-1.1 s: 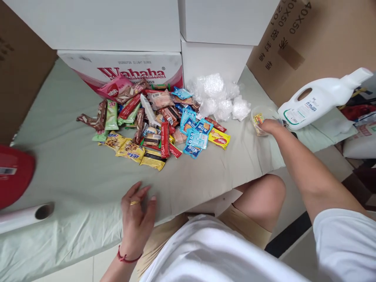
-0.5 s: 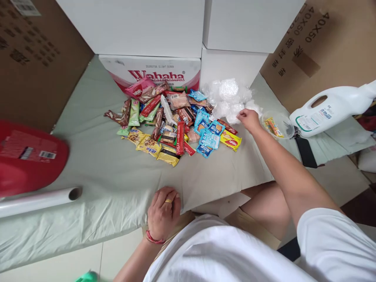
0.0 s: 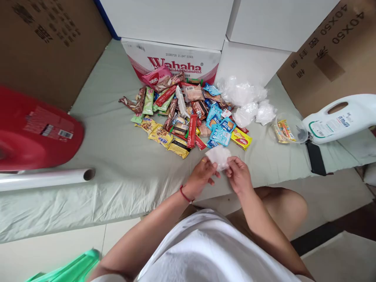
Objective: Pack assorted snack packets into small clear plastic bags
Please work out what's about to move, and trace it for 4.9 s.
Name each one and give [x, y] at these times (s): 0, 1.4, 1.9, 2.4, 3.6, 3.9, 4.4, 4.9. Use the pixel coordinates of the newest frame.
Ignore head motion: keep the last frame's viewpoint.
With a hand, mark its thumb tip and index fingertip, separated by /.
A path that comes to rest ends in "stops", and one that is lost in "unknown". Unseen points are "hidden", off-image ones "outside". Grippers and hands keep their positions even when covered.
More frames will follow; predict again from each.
clear plastic wrap piece: [219, 157] [224, 168] [211, 166] [211, 174] [219, 180] [223, 177] [220, 173] [210, 168]
left hand: [218, 164]/[217, 160] [215, 159]/[208, 165] [209, 159]/[202, 162] [197, 167]/[193, 172] [193, 172]/[191, 176] [201, 176]/[198, 181] [182, 168]/[179, 171] [193, 167]/[184, 167]
right hand: [227, 159]/[228, 162] [249, 165]/[247, 166] [216, 175]/[211, 175] [229, 166]/[229, 168] [240, 178]/[235, 175] [237, 169]/[236, 172] [245, 164]/[243, 168] [222, 176]/[220, 173]

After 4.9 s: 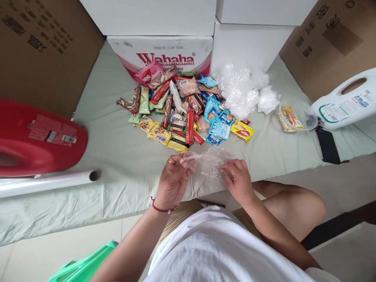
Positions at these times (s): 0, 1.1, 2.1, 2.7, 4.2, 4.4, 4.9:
clear plastic wrap piece: [209, 163] [224, 182] [208, 168] [224, 174] [214, 179] [215, 176] [219, 184]
left hand: [189, 163]/[182, 163] [191, 165]/[185, 168] [182, 172]/[174, 170] [221, 153]/[225, 135] [180, 165]/[180, 166] [178, 161]/[179, 163] [187, 161]/[186, 160]
right hand: [223, 170]/[221, 167] [263, 145]/[265, 144] [246, 155]/[245, 154] [233, 173]/[233, 157] [237, 146]/[234, 148] [248, 134]/[245, 135] [205, 170]/[196, 167]

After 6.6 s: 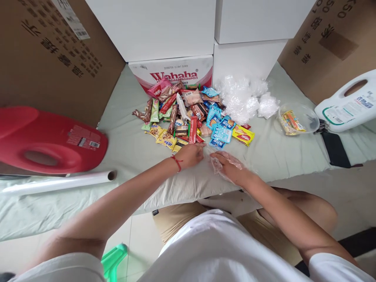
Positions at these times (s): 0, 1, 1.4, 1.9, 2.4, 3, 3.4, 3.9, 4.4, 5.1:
clear plastic wrap piece: [223, 165] [230, 170] [228, 168] [211, 172] stops
yellow Nabati wafer packet: [243, 136] [243, 136] [243, 136] [240, 133] [236, 141] [229, 156] [220, 148] [189, 148] stops
left hand: [202, 156]/[200, 161] [214, 158]/[213, 155] [217, 161]/[220, 152] [217, 162]/[220, 153] [216, 159]/[214, 147] [208, 151]/[206, 142] [204, 149]/[206, 144] stops
right hand: [216, 167]/[208, 161] [197, 208]/[189, 208] [239, 164]/[237, 153] [240, 139]/[246, 127] unknown

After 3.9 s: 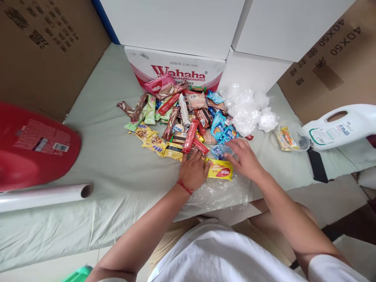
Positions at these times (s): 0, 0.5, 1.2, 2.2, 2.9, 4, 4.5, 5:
pink Nabati wafer packet: [159, 85] [159, 85] [159, 85] [188, 106] [218, 170] [214, 170] [219, 172] [219, 172]
left hand: [209, 162]/[207, 156] [210, 162]/[207, 156] [210, 163]/[207, 157] [203, 162]/[209, 156] [200, 161]/[207, 152] [195, 159]/[206, 149] [198, 155]/[197, 140] [201, 153]/[201, 145]
right hand: [224, 157]/[220, 145] [240, 133]/[235, 128] [191, 127]/[188, 124] [187, 98]/[191, 100] [216, 177]/[217, 155] [211, 183]/[212, 160] [217, 148]/[214, 143] [228, 152]/[226, 153]

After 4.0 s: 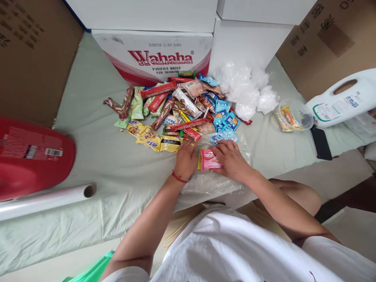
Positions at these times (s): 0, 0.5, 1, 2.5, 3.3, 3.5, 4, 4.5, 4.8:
clear plastic wrap piece: [216, 179] [215, 174] [214, 175] [224, 179] [224, 167] [219, 164] [221, 161] [228, 162] [232, 165]
yellow Nabati wafer packet: [199, 160] [199, 160] [199, 160] [216, 161] [210, 170] [205, 166] [202, 161] [223, 171] [220, 170]
pink Nabati wafer packet: [213, 159] [217, 161] [217, 161] [222, 165] [216, 160] [216, 161] [217, 158] [219, 156] [218, 159]
left hand: [192, 150]/[203, 139] [195, 145]/[191, 130] [197, 143]/[196, 135] [198, 180]/[213, 178] [205, 188]/[209, 163] [194, 169]/[193, 164] [191, 159]/[187, 156] [213, 163]/[216, 160] [214, 166]/[219, 160]
right hand: [211, 171]/[209, 148] [213, 137]/[211, 131] [224, 139]/[222, 141] [228, 200]/[224, 190] [223, 155]/[221, 159] [223, 155]/[220, 158] [216, 170]/[207, 164] [225, 162]/[217, 161] [238, 153]/[237, 153]

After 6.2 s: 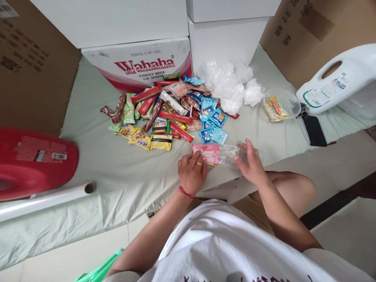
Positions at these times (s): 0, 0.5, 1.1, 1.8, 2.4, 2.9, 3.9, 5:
clear plastic wrap piece: [222, 155] [216, 156] [198, 152] [204, 152] [214, 153] [231, 137] [266, 102] [266, 102]
yellow Nabati wafer packet: hidden hidden hidden [203, 162] [214, 153] [230, 137] [266, 102] [266, 102]
pink Nabati wafer packet: [206, 154] [207, 154] [203, 149] [206, 152] [222, 150] hidden hidden hidden
clear plastic wrap piece: hidden hidden hidden [232, 84] [232, 84] [232, 84] [231, 84] [195, 145]
right hand: [233, 158]/[244, 139] [226, 154]/[228, 157] [199, 161]/[193, 153] [217, 168]/[210, 155] [216, 161]/[215, 149] unknown

